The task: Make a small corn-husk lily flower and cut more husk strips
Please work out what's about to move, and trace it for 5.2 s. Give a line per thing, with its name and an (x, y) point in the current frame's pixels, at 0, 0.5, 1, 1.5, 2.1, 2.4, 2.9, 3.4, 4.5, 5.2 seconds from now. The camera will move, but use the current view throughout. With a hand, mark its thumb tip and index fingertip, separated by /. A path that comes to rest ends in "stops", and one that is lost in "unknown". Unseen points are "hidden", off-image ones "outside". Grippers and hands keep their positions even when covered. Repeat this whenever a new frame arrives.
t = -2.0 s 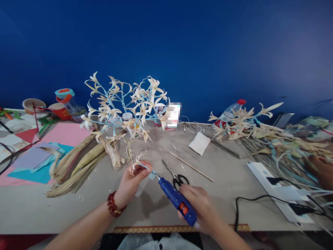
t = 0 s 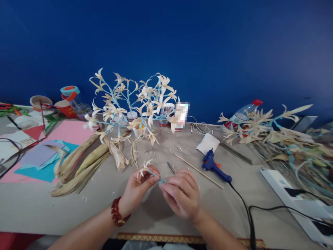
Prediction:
small husk lily with blue stem: (149, 172) (150, 174) (148, 181) (149, 181) (149, 170) (149, 172) (149, 172) (148, 173) (152, 175) (153, 174)
left hand: (158, 178)/(158, 178) (160, 179)/(161, 181) (160, 186)/(160, 188) (163, 185)/(164, 188) (156, 174)/(155, 172) (157, 176)/(156, 175) (159, 179)/(157, 179) (159, 179)/(159, 179) (163, 180)/(162, 181) (164, 181)/(163, 181)
right hand: (165, 187)/(162, 187) (168, 178)/(169, 182) (163, 185)/(167, 185) (163, 190)/(163, 188) (167, 183)/(164, 184) (163, 187)/(159, 188) (165, 187)/(164, 192) (167, 184)/(166, 185) (166, 180)/(167, 173) (166, 180)/(167, 174)

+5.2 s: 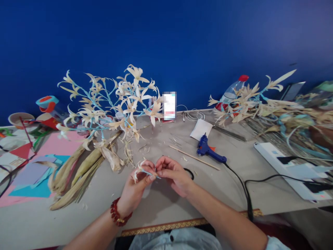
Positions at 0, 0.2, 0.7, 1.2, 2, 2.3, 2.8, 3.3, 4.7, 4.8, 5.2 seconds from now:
right hand: (158, 175)/(159, 168) (159, 171)/(159, 168) (158, 175)/(161, 174) (156, 173)/(160, 174) (159, 174)/(162, 176) (161, 175)/(163, 176) (157, 174)/(163, 175) stops

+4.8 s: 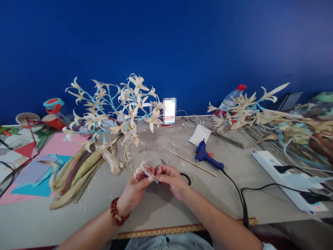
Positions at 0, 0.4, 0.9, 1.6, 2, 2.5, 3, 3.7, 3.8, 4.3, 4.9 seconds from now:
black-handled scissors: (175, 172) (175, 172) (175, 172) hidden hidden hidden hidden (177, 177) (178, 177) (176, 175) (176, 180)
small husk lily with blue stem: (146, 172) (147, 171) (148, 170) (140, 166) (141, 173) (147, 170) (147, 190) (155, 183) (156, 183) (157, 183) (160, 182)
left hand: (153, 177)/(151, 179) (153, 176)/(152, 176) (153, 175)/(153, 174) (147, 170)/(148, 170) (150, 175)/(153, 175) (154, 178)/(156, 173) (151, 172)/(155, 181) (158, 174)/(157, 173) (158, 173)/(158, 170) stops
right hand: (154, 178)/(159, 178) (155, 177)/(159, 177) (155, 175)/(159, 175) (161, 175)/(157, 168) (160, 176)/(158, 176) (159, 177)/(162, 178) (166, 189)/(165, 191) (186, 178)/(186, 177) (186, 187)/(186, 183) (182, 182)/(183, 182) (178, 195)/(180, 189)

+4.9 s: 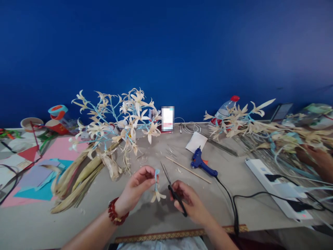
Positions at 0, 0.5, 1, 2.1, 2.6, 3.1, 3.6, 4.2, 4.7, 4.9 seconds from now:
black-handled scissors: (171, 187) (165, 188) (164, 187) (164, 183) (171, 180) (181, 176) (174, 170) (172, 171) stops
small husk lily with blue stem: (156, 189) (156, 186) (154, 186) (153, 182) (154, 183) (156, 184) (159, 194) (157, 191) stops
left hand: (155, 180)/(155, 176) (155, 177)/(155, 173) (155, 175)/(154, 173) (154, 173)/(153, 172) (155, 174)/(154, 170) (156, 177)/(156, 171) (162, 185)/(159, 182) (162, 186)/(162, 184) stops
right hand: (172, 202)/(174, 196) (165, 201)/(170, 197) (163, 199)/(169, 196) (166, 191)/(170, 193) (171, 187)/(176, 188) (174, 184)/(176, 180) (166, 183)/(170, 170) (163, 182)/(171, 172) stops

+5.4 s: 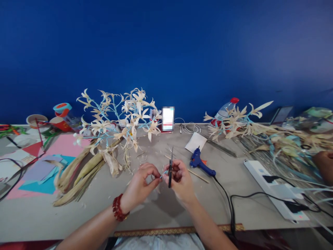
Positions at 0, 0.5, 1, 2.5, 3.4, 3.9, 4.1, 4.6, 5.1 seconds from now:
black-handled scissors: (171, 168) (173, 167) (175, 165) (162, 181) (161, 179) (163, 179) stops
small husk lily with blue stem: (158, 180) (158, 175) (159, 173) (156, 168) (155, 168) (157, 170) (157, 170) (158, 171) (158, 173)
left hand: (161, 178)/(160, 181) (159, 176)/(165, 169) (159, 174)/(161, 168) (156, 171)/(156, 163) (155, 170)/(155, 163) (157, 172)/(158, 165) (158, 172)/(159, 166) stops
right hand: (162, 176)/(170, 168) (163, 173)/(171, 167) (166, 172)/(172, 166) (156, 187)/(165, 188) (155, 185)/(164, 187) (158, 185)/(166, 187) (159, 185)/(167, 187) stops

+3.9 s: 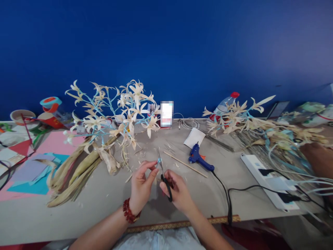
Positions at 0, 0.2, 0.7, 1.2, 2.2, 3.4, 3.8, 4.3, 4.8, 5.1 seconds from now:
black-handled scissors: (163, 177) (164, 177) (165, 178) (165, 177) (172, 182) (176, 185) (178, 177) (183, 176) (182, 185) (184, 185)
small husk lily with blue stem: (157, 167) (157, 168) (158, 169) (158, 171) (161, 177) (161, 182) (159, 181) (147, 167) stops
left hand: (157, 170)/(157, 163) (158, 170)/(159, 164) (159, 171)/(159, 165) (158, 171)/(160, 165) (162, 175)/(163, 168) (164, 178)/(164, 171) (161, 178)/(162, 170) (147, 167)/(151, 161) (146, 168)/(149, 162) (146, 169)/(149, 163)
right hand: (158, 183)/(167, 184) (159, 183)/(167, 184) (159, 184)/(168, 185) (160, 185)/(169, 185) (172, 189)/(177, 188) (178, 192)/(180, 190) (175, 183)/(183, 185) (182, 184)/(189, 181) (183, 196)/(189, 182) (181, 197)/(188, 182)

